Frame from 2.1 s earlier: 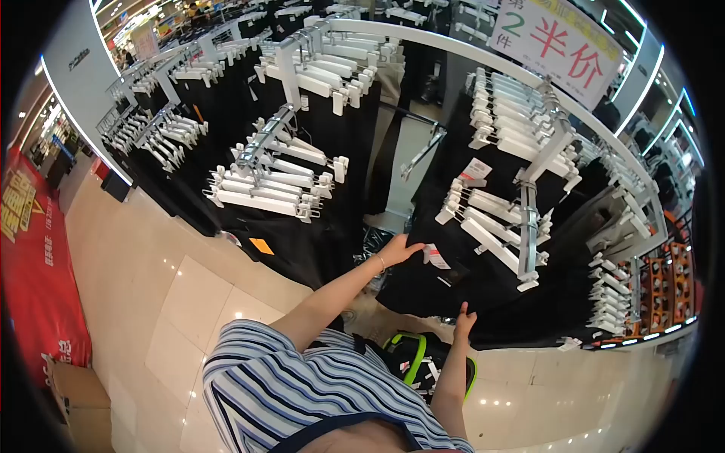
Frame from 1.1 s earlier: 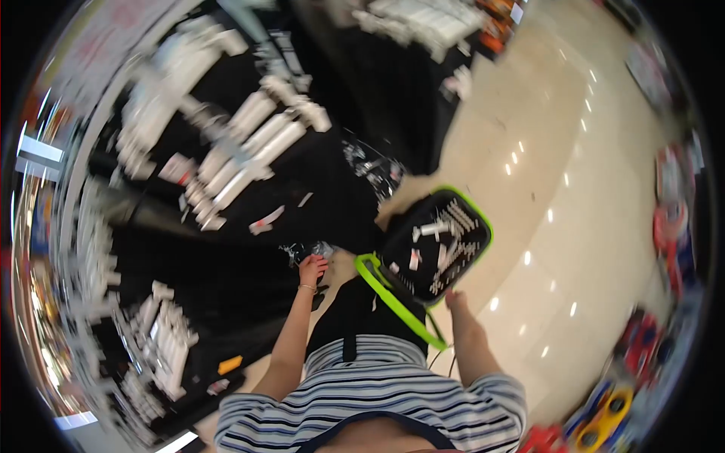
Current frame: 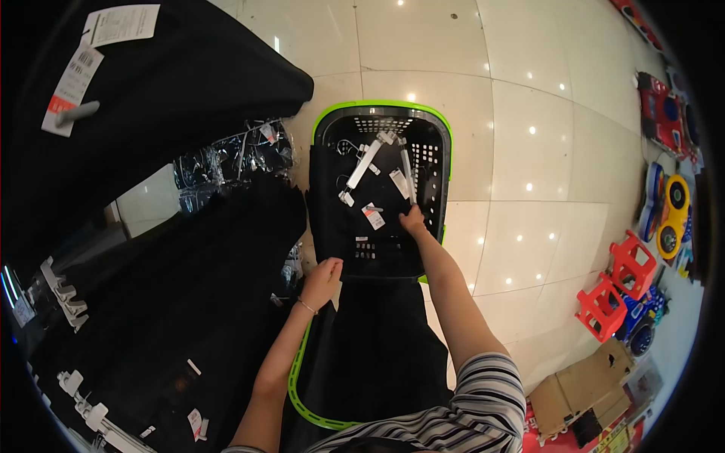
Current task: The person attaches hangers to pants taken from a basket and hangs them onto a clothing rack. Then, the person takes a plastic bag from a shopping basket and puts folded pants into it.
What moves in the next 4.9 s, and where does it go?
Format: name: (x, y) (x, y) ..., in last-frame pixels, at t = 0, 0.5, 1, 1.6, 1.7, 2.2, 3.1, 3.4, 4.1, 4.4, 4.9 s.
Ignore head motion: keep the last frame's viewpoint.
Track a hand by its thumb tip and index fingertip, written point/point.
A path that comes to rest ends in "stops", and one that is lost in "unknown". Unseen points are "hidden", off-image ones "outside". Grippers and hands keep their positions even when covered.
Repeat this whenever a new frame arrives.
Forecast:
black pants on white clip hanger: (395, 190) (399, 194) (401, 192) (397, 192) (400, 185) (397, 253) outside outside outside outside outside
left hand: (340, 265)/(340, 262) (338, 267)/(339, 263) (337, 272)/(338, 269) (335, 278)/(336, 275) (335, 277)/(336, 273) (372, 315)/(378, 278) outside outside outside outside outside
right hand: (399, 215)/(415, 203) (402, 208)/(417, 199) (402, 209)/(419, 198) (394, 207)/(405, 205) (396, 207)/(402, 208) (370, 318)/(371, 312) (400, 452)/(437, 400) outside outside outside outside

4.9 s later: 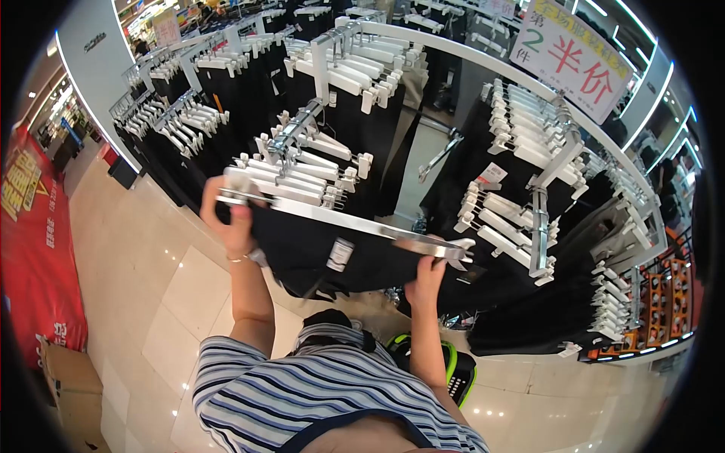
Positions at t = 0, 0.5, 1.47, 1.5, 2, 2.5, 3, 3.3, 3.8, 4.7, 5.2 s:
black pants on white clip hanger: (328, 255) (461, 284) (537, 272) (539, 270) (565, 268) (528, 282) (508, 239) stops
black pants on white clip hanger: (420, 355) (420, 355) (420, 355) (420, 355) (420, 355) (420, 355) (420, 355) (425, 354) (421, 367) (457, 344) (469, 326)
left hand: (245, 209)/(237, 178) (429, 236)/(425, 223) (455, 234)/(447, 227) (456, 234)/(448, 227) (437, 244)/(436, 239) (404, 262)/(401, 258) (415, 273)/(403, 278) (404, 292)/(395, 296) (411, 333)/(400, 338) (441, 336)/(458, 341) (441, 251)/(468, 217)
right hand: (426, 257)/(428, 238) (517, 306)/(515, 303) (512, 289)/(512, 296) (510, 289)/(511, 295) (478, 293)/(481, 296) (443, 303)/(440, 306) (402, 357)/(401, 356) (411, 346)/(402, 355) (397, 383)/(402, 382) (464, 366)/(479, 366) (524, 374)/(524, 372)

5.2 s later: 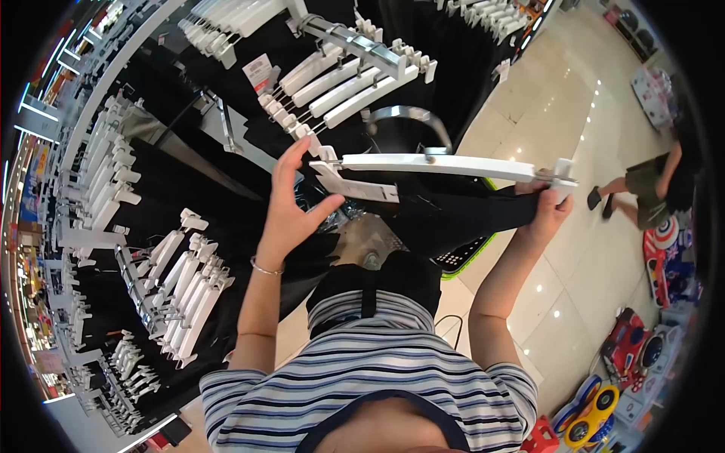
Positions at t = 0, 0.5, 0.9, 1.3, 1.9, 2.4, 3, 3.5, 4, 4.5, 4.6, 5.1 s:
black pants on white clip hanger: (447, 207) (396, 172) (288, 282) (277, 292) (402, 166) (399, 155) (399, 159) (387, 167) (394, 171) (394, 175) stops
left hand: (339, 198)/(313, 144) (291, 183)/(237, 169) (114, 358)/(84, 326) (155, 364)/(124, 346) (336, 178)/(307, 159) (330, 175)/(320, 158) (346, 166)/(327, 154) (329, 183)/(325, 175) (330, 183)/(326, 178) (337, 192)/(331, 185) (338, 192)/(332, 186) (336, 185)/(331, 181)
right hand: (547, 191)/(540, 181) (571, 112)/(553, 111) (482, 174)/(448, 160) (389, 215)/(372, 200) (462, 107)/(455, 109) (440, 88)/(435, 80) (458, 101)/(448, 99) (394, 137)/(391, 124) (333, 161)/(319, 147) (341, 166)/(324, 151) (344, 167)/(327, 155) (343, 163)/(334, 154)

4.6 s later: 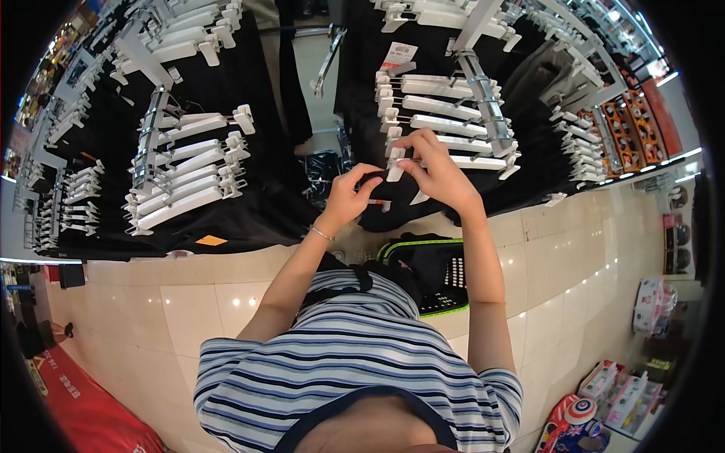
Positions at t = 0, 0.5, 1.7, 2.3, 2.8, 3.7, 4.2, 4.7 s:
black pants on white clip hanger: (431, 202) (430, 205) (421, 181) (417, 178) (440, 188) (440, 156) stops
black pants on white clip hanger: (425, 267) (425, 267) (425, 267) (425, 267) (425, 267) (425, 267) (438, 256) (438, 249)
left hand: (380, 180)/(379, 171) (383, 173)/(381, 167) (513, 178)/(514, 167) (510, 185)/(504, 176) (522, 203)/(514, 192) (490, 213)/(499, 214) (405, 251)/(416, 248) (422, 232)/(426, 233)
right hand: (404, 164)/(401, 145) (406, 161)/(405, 150) (497, 187)/(498, 183) (497, 185)/(499, 181) (511, 202)/(513, 198) (418, 289)/(418, 289) (393, 289)/(393, 291) (394, 288)/(391, 289)

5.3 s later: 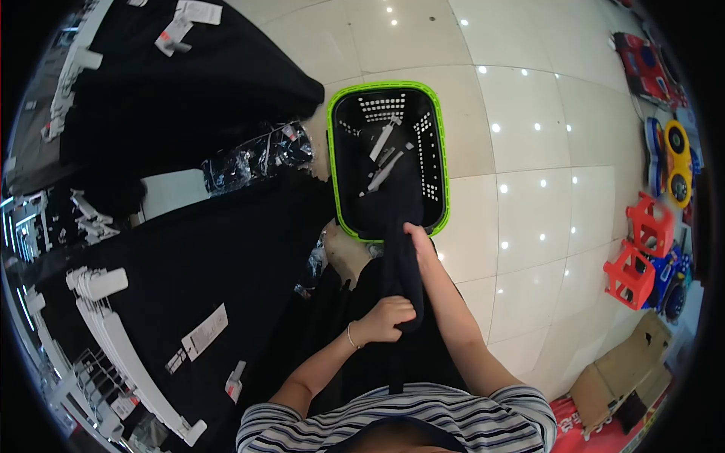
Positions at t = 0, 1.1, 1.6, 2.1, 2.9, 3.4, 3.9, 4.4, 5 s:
black pants on white clip hanger: (400, 243) (318, 398) (310, 418) (240, 360) (251, 341) (256, 328) (256, 317) (261, 296) (268, 291)
left hand: (401, 330)/(406, 319) outside/(250, 429) outside/(276, 444) (218, 431)/(210, 425) (225, 423)/(222, 421) (134, 343)/(120, 334) (156, 323)/(136, 313) (163, 323)/(146, 305) (156, 314)/(141, 297)
right hand: (406, 221)/(397, 222) (378, 320)/(318, 318) (314, 404)/(271, 335) (141, 301)/(133, 269) (182, 261)/(172, 252) (198, 275)/(176, 258) (204, 260)/(185, 249) (209, 236)/(190, 227) (190, 243)/(180, 237)

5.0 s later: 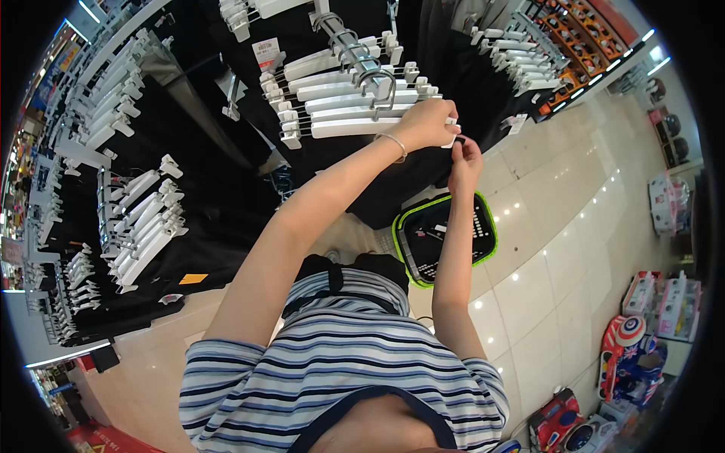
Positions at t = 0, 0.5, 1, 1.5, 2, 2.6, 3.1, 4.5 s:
black pants on white clip hanger: (374, 170) (375, 166) (381, 168) (364, 165) (363, 119) stops
black pants on white clip hanger: (433, 240) (433, 240) (433, 240) (433, 240) (433, 240) (439, 216) (442, 214) (479, 220)
left hand: (455, 130)/(450, 117) (408, 151)/(413, 133) (322, 163)/(308, 155) (306, 160)/(304, 155) (342, 190)/(345, 209) (386, 203)/(383, 211) (385, 210)/(384, 216) (484, 237)/(480, 239)
right hand: (454, 140)/(456, 134) (456, 131)/(457, 125) (422, 143)/(447, 131) (414, 179)/(416, 185) (416, 222)/(413, 218) (425, 211)/(438, 208) (423, 204)/(431, 204) (493, 222)/(490, 223)

